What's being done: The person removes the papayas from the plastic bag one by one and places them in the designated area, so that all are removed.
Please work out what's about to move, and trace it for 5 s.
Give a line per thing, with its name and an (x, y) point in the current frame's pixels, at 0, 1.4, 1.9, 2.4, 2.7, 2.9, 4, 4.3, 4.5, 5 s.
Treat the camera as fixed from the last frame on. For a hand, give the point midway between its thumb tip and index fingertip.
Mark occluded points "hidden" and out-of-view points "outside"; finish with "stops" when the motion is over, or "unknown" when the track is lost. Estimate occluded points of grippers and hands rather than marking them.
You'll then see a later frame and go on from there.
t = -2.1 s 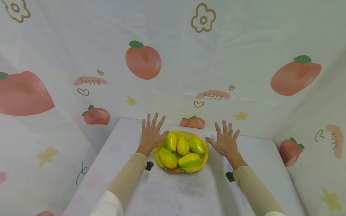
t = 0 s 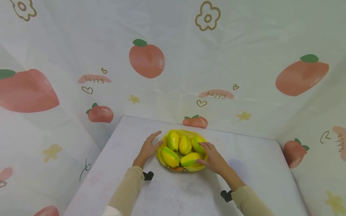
yellow-green papaya: (191, 160) (189, 161) (189, 161) (189, 158) (190, 152) (192, 150) (217, 136) (222, 136) (223, 135) (225, 137)
right hand: (196, 154) (188, 161) (188, 162) (189, 159) (191, 154) (193, 152) (218, 138) (223, 137) (225, 137) (227, 138)

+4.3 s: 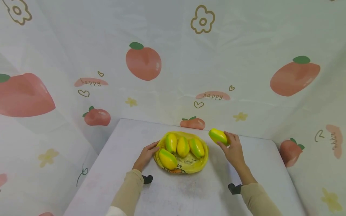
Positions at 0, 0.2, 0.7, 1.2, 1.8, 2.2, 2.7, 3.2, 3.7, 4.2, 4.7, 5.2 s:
right hand: (221, 138) (222, 138) (224, 139) (224, 140) (224, 141) (224, 140) (223, 139) (219, 137) (210, 138) unknown

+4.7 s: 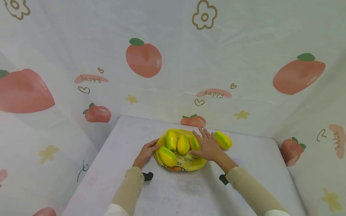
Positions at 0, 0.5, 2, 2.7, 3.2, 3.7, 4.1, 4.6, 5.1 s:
yellow-green papaya: (183, 145) (183, 145) (182, 145) (182, 144) (184, 143) (187, 138) (195, 136) (205, 133) (219, 134)
right hand: (189, 142) (183, 143) (178, 148) (180, 146) (182, 144) (186, 140) (193, 140) (204, 136) (219, 137)

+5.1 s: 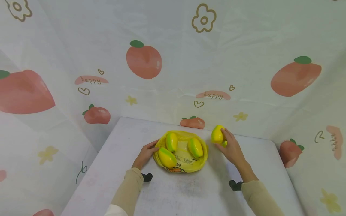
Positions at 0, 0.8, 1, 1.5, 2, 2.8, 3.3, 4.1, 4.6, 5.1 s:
yellow-green papaya: (218, 135) (238, 141) (240, 144) (240, 148) (237, 152) (237, 151) (239, 151) stops
right hand: (218, 138) (238, 144) (240, 147) (240, 152) (237, 154) (236, 152) (237, 151) (235, 145) (224, 143) (209, 145)

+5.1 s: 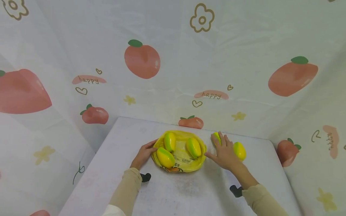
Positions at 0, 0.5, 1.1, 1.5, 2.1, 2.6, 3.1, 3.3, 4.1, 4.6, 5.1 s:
yellow-green papaya: (165, 158) (165, 158) (165, 158) (165, 158) (165, 158) (164, 157) (164, 156) (164, 156) (170, 149) (181, 147) (197, 145)
right hand: (208, 145) (194, 151) (180, 155) (174, 157) (167, 158) (163, 160) (163, 159) (163, 158) (169, 152) (181, 150) (197, 148)

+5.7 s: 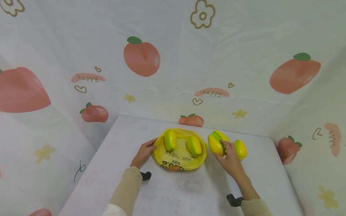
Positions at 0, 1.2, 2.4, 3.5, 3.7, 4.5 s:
yellow-green papaya: (216, 145) (218, 154) (214, 154) (214, 151) stops
right hand: (216, 148) (220, 157) (219, 154) (200, 153) (197, 154) (185, 154)

